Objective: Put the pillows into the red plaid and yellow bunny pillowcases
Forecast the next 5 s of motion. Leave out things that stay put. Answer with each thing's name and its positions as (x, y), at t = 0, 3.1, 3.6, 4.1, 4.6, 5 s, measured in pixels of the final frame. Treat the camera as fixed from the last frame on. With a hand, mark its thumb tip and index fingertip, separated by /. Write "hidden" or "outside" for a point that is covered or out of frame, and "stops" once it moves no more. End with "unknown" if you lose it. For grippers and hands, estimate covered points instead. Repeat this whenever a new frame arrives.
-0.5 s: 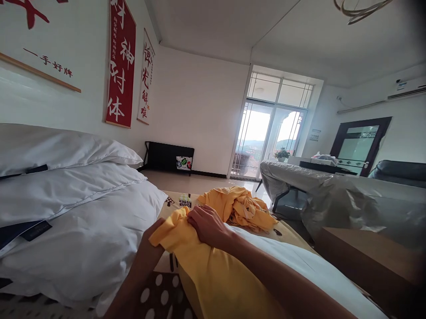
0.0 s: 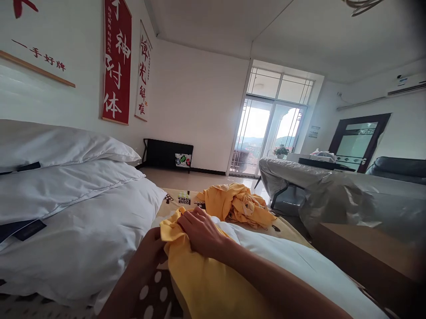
yellow bunny pillowcase: (203, 270) hidden (183, 263) (196, 236) (179, 245) (175, 240)
white pillow with navy stripe: (300, 268) (287, 290) (284, 281) (285, 255) (287, 258) (271, 265)
right hand: (184, 229)/(181, 228) (233, 237)/(239, 239) (220, 226)/(225, 232) (253, 187)/(260, 194) (240, 216)/(246, 221) (234, 240)/(251, 243)

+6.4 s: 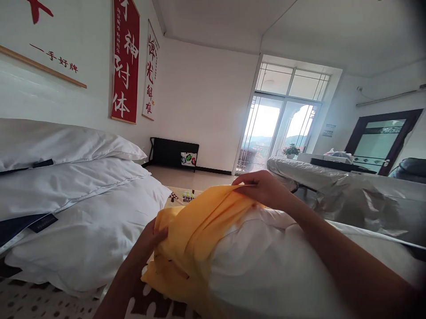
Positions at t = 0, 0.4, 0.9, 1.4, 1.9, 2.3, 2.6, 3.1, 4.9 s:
yellow bunny pillowcase: (192, 237) (193, 239) (187, 238) (176, 223) (180, 230) (186, 226) (172, 224) (171, 227) (200, 233)
white pillow with navy stripe: (293, 266) (302, 277) (312, 271) (307, 270) (323, 273) (316, 272) (331, 278) (369, 296) (367, 294)
left hand: (171, 226)/(175, 215) (175, 244)/(179, 222) (173, 234)/(163, 209) (185, 240)/(187, 250) (209, 264)/(211, 283) (207, 262)/(203, 280) (195, 242)/(198, 234) (215, 209)/(218, 203) (254, 225)/(257, 224)
right hand: (234, 189)/(233, 193) (224, 196)/(228, 201) (213, 244)/(204, 203) (200, 230)/(199, 202) (206, 211)/(203, 202) (229, 216)/(223, 197) (217, 227)/(218, 207) (215, 221)/(218, 219) (248, 239)/(238, 231)

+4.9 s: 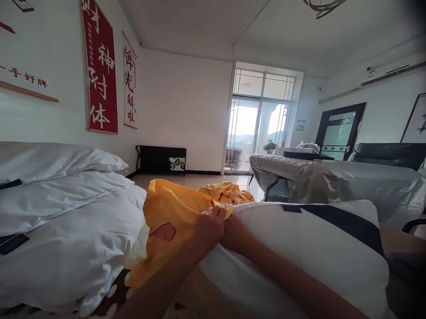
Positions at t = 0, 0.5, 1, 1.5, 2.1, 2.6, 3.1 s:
yellow bunny pillowcase: (173, 229) (169, 231) (173, 232) (177, 233) (169, 230) (163, 235) (164, 244)
white pillow with navy stripe: (293, 253) (293, 252) (265, 245) (269, 247) (239, 233) (244, 230) (244, 230)
left hand: (219, 215)/(221, 214) (224, 232)/(230, 225) (114, 218)/(119, 210) (150, 213)/(161, 207) (142, 219)/(140, 223) unknown
right hand: (215, 227)/(208, 222) (189, 199)/(190, 190) (205, 198)/(204, 201) (213, 197)/(214, 204) (157, 233)/(156, 232) (170, 244)/(175, 249) (146, 224)/(148, 208)

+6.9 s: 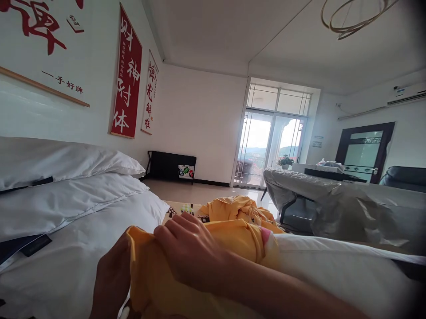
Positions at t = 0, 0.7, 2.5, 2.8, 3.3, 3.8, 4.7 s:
yellow bunny pillowcase: (193, 275) (187, 279) (199, 264) (203, 257) (197, 251) (187, 254) (201, 244)
right hand: (165, 241)/(164, 245) (170, 228)/(174, 239) (280, 253)/(281, 247) (279, 224)/(284, 230) (309, 212)/(312, 216) (230, 244)/(219, 233) (283, 243)/(268, 239)

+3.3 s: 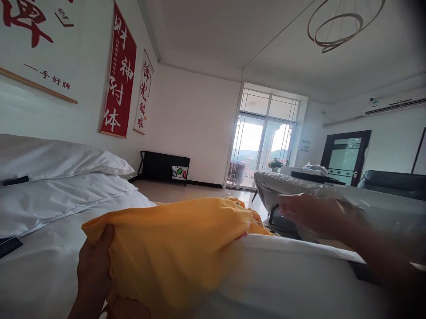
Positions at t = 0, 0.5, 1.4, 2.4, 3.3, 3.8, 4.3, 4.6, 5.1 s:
yellow bunny pillowcase: (174, 251) (162, 254) (178, 244) (171, 256) (171, 257) (169, 262) (170, 256) (174, 238) (203, 195)
white pillow with navy stripe: (293, 279) (293, 279) (286, 265) (289, 271) (287, 282) (281, 290) (293, 289) (310, 291) (326, 305)
left hand: (112, 224)/(112, 230) (114, 224)/(113, 229) (127, 221)/(126, 223) (129, 226)/(121, 234) unknown
right hand: (282, 212)/(284, 215) (204, 244)/(195, 233) (255, 242)/(242, 238) (191, 292)/(195, 294) (196, 226)/(207, 225) (215, 247)/(210, 225) (202, 238)/(211, 223) (212, 222)/(225, 211) (244, 181)/(270, 193)

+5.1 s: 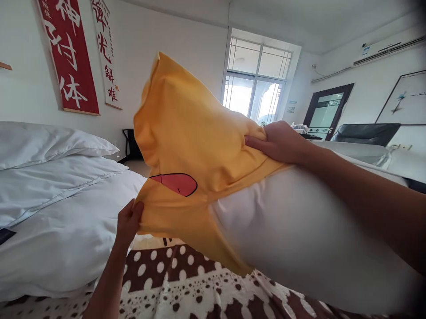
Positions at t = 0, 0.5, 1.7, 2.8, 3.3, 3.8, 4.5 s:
yellow bunny pillowcase: (196, 159) (203, 152) (175, 218) (190, 225) (185, 222) (192, 229) (197, 216)
white pillow with navy stripe: (306, 226) (306, 219) (267, 233) (273, 234) (264, 230) (270, 236) (264, 225)
right hand: (237, 138)/(262, 148) (243, 129)/(268, 138) (205, 181)/(208, 184) (239, 227)/(228, 223) (238, 241)/(234, 244) (237, 258)/(232, 257) (223, 212)/(219, 216)

